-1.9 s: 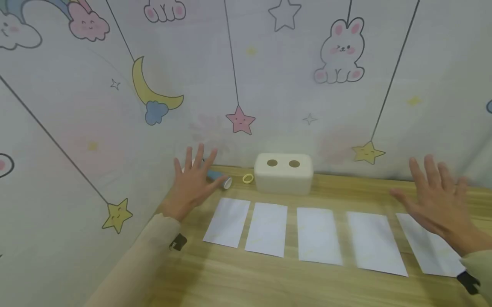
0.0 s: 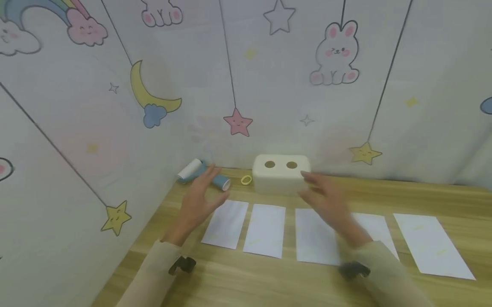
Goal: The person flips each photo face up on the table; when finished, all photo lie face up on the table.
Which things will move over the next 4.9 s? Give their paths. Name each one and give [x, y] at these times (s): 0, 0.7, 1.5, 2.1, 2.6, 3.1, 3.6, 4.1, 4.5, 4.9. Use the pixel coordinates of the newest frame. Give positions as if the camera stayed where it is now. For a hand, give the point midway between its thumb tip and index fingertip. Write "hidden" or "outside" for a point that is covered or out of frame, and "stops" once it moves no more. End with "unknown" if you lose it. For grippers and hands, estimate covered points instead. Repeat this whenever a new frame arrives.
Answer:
left hand: [220, 181] [218, 194] [215, 206] [216, 221] [217, 231] [219, 232] [217, 228] [218, 228] [221, 219] [223, 215]
right hand: [296, 182] [264, 190] [243, 200] [238, 211] [237, 220] [238, 220] [238, 220] [235, 217] [235, 212] [228, 213]

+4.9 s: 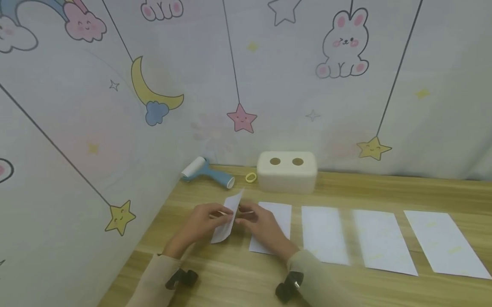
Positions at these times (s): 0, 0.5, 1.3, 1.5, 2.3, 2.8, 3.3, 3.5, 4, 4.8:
group portrait photo: [228, 217] [224, 220] [221, 209] [222, 205] [225, 209] [225, 214] [225, 217] stops
left hand: [228, 214] [229, 207] [214, 199] [210, 197] [209, 201] [209, 207] [209, 213] stops
right hand: [233, 212] [229, 211] [225, 216] [227, 212] [235, 210] [234, 216] [233, 219] [232, 219] stops

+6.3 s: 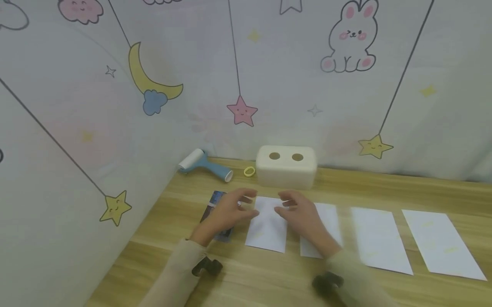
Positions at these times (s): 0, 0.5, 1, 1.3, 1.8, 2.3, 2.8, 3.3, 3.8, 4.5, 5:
red-orange autumn photo: [267, 224] [267, 224] [267, 224] [267, 224] [270, 225] [270, 220] [268, 222] [265, 222] [261, 223] [265, 215] [266, 204]
left hand: [253, 202] [260, 217] [262, 233] [264, 234] [263, 231] [261, 225] [262, 225] [263, 211] [265, 208] [259, 202] [252, 194]
right hand: [273, 200] [279, 206] [277, 214] [278, 214] [280, 212] [283, 216] [279, 210] [272, 209] [265, 209] [263, 208] [268, 205]

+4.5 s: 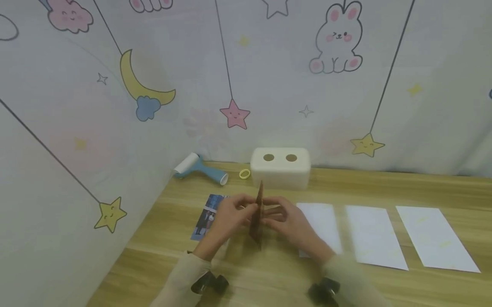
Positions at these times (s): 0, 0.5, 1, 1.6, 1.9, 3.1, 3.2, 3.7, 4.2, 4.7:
red-orange autumn photo: [257, 216] [258, 204] [262, 200] [262, 202] [261, 205] [261, 218] [260, 219] [259, 223] stops
left hand: [253, 203] [247, 195] [243, 193] [243, 195] [243, 196] [243, 210] [243, 210] [243, 213] stops
right hand: [258, 209] [263, 206] [269, 200] [274, 197] [273, 200] [271, 213] [270, 214] [269, 218] stops

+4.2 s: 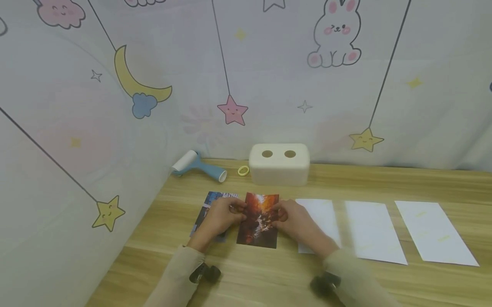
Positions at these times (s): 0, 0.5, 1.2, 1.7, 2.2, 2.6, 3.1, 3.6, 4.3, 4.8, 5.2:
left hand: [242, 211] [242, 211] [255, 203] [280, 211] [295, 216] [303, 223] [306, 234] [308, 239] [307, 237] [306, 231] [305, 231]
right hand: [268, 217] [268, 216] [280, 199] [306, 199] [322, 202] [324, 206] [325, 209] [325, 210] [328, 208] [329, 216] [330, 214]

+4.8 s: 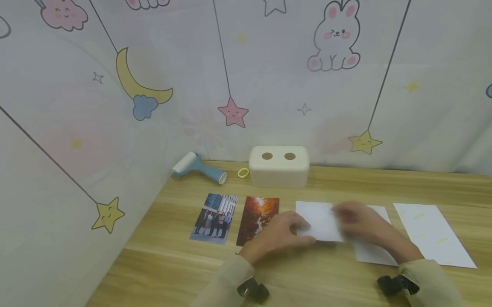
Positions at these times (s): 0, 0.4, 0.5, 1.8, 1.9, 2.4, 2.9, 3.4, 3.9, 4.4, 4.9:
purple sunset photo: [319, 222] [318, 220] [318, 222] [306, 229] [305, 229] [308, 215] [311, 206] [312, 206] [314, 209] [312, 216] [312, 222]
left hand: [306, 232] [305, 232] [305, 234] [305, 213] [305, 212] [300, 206] [294, 197] [291, 194] [290, 200] [288, 206] [288, 214]
right hand: [329, 217] [330, 215] [329, 214] [305, 214] [305, 214] [306, 210] [315, 203] [318, 200] [320, 200] [320, 205] [320, 211]

